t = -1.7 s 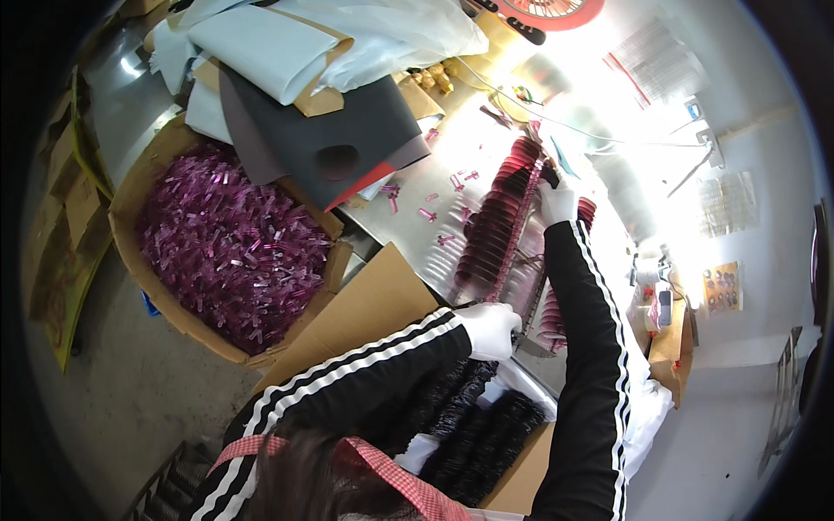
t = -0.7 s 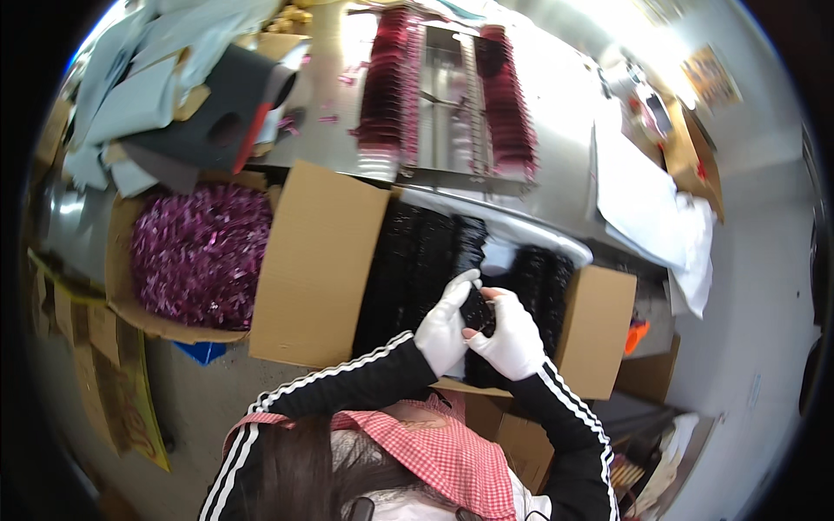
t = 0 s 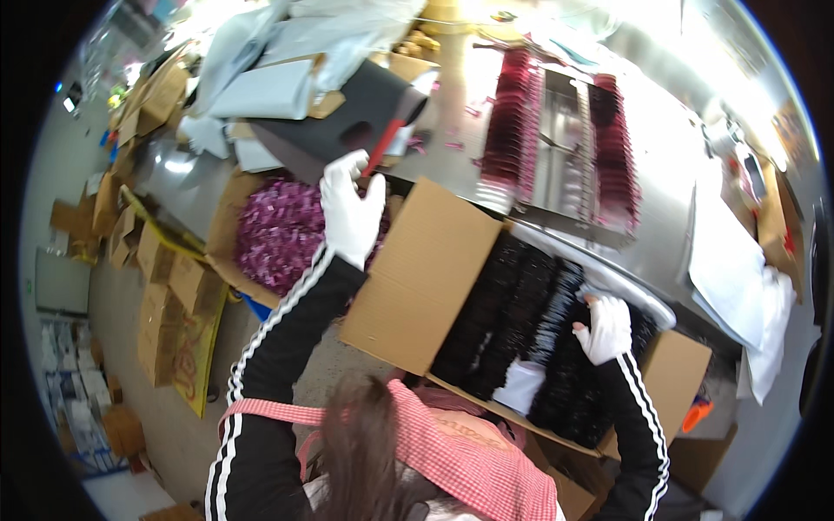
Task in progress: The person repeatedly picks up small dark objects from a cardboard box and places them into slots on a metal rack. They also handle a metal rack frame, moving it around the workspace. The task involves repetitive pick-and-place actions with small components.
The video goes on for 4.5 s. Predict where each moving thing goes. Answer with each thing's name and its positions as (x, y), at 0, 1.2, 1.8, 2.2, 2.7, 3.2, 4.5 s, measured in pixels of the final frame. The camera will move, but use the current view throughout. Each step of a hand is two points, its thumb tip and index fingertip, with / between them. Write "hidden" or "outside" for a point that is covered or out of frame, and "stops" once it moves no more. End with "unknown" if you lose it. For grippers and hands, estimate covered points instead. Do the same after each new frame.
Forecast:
stack of dark lenses: (506, 120) (506, 120) (506, 120) (506, 120) (509, 108) (560, 227) (565, 225)
left hand: (381, 179)/(362, 156) (339, 218)/(336, 175) (521, 189)/(502, 147) (487, 178)/(477, 161) (497, 144)/(487, 85) (532, 138)/(523, 137) (526, 104)/(505, 79)
right hand: (578, 327)/(587, 300) (572, 310)/(579, 288) (518, 220)/(545, 218) (514, 234)/(558, 181) (538, 225)/(555, 189) (544, 233)/(548, 210) (551, 233)/(552, 210)

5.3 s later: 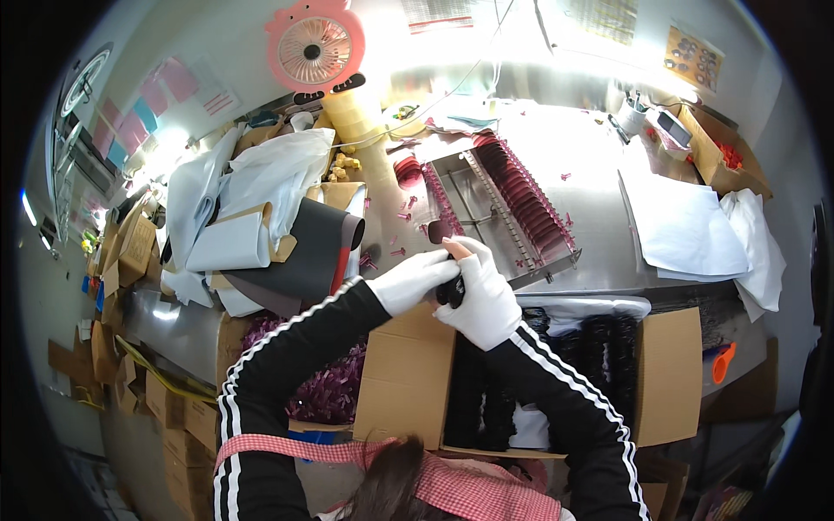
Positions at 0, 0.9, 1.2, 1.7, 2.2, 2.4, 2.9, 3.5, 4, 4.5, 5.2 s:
stack of dark lenses: (450, 289) (513, 288) (492, 283) (386, 355) (354, 379) (361, 376) (389, 381) (393, 389) (359, 419) (410, 412) (533, 442)
single dark lens: (438, 232) (438, 232) (438, 232) (438, 232) (441, 235) (442, 236) (444, 239) (386, 360) hidden hidden hidden
single dark lens: hidden hidden hidden hidden (452, 382) (452, 382) (452, 382) hidden hidden (492, 369) hidden
left hand: (458, 267)/(460, 274) (422, 174)/(418, 175) (395, 201)/(391, 198) (372, 330)/(395, 310) (339, 372)/(357, 356) (348, 367)/(366, 352) (389, 366)/(394, 361) (366, 375)/(403, 352) (346, 414)/(356, 399) (412, 406)/(420, 388) (532, 466)/(557, 423)
right hand: (436, 302)/(447, 241) (500, 302)/(494, 266) (470, 292)/(481, 248) (386, 368)/(377, 298) (452, 226)/(444, 212) (452, 230)/(443, 217) (458, 230)/(448, 221) (399, 372)/(398, 360) (362, 393)/(341, 361) (492, 377)/(490, 363) (541, 451)/(536, 433)

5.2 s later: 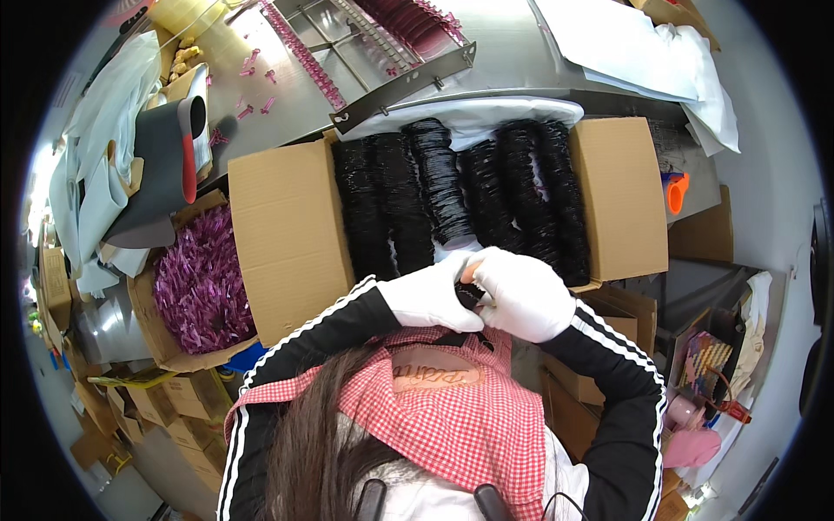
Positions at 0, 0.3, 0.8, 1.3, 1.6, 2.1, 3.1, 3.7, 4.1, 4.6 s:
metal rack with pink clips: (358, 52) (358, 52) (358, 52) (358, 52) (357, 29) (345, 36) (356, 35) stops
stack of dark lenses: (469, 292) (482, 286) (464, 252) (458, 241) (458, 241) (458, 241) (458, 241) (458, 241) (458, 241) hidden
stack of dark lenses: (414, 23) (414, 23) (414, 23) (414, 23) outside (377, 18) (401, 78) (413, 64) (356, 102) (362, 223)
left hand: (476, 325)/(495, 261) (478, 317)/(470, 237) (455, 277)/(453, 212) (427, 107)/(388, 38) (425, 42)/(375, 8) (422, 57)/(404, 47) (384, 23)/outside (384, 14)/(363, 0) (352, 74)/(374, 68) (341, 218)/(404, 178)
right hand: (483, 301)/(469, 280) (488, 301)/(481, 276) (473, 255)/(475, 237) (453, 187)/(446, 153) (350, 125)/(357, 121) (324, 102)/(308, 98) (397, 94)/(387, 63) (392, 81)/(395, 56) (362, 140)/(349, 61) (376, 276)/(318, 165)

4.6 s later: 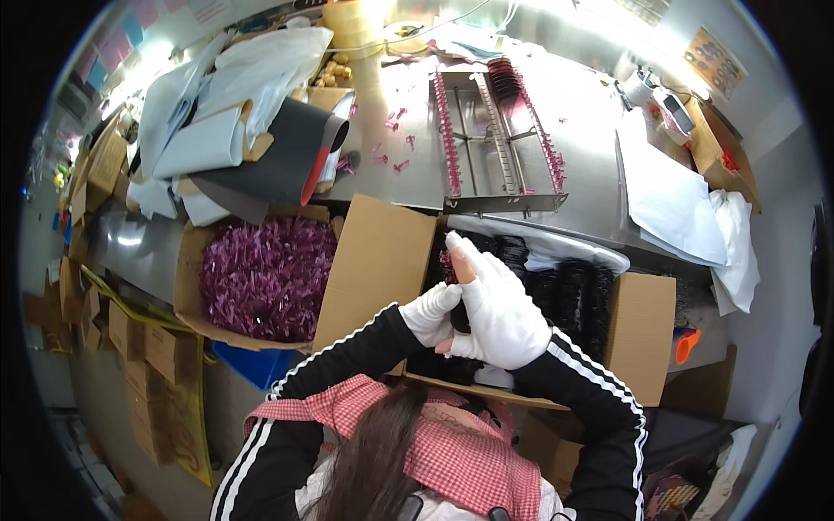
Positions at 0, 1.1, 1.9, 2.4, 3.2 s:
stack of dark lenses: (457, 297) (456, 344) (396, 346) (274, 346) (294, 346)
left hand: (454, 288)/(496, 277) (467, 371)/(473, 371) (410, 332)/(428, 326) (291, 351)/(315, 342) (307, 333)/(325, 323)
right hand: (450, 339)/(457, 244) (450, 330)/(461, 326) (387, 308)/(395, 298) (273, 312)/(290, 311) (296, 317)/(305, 307)

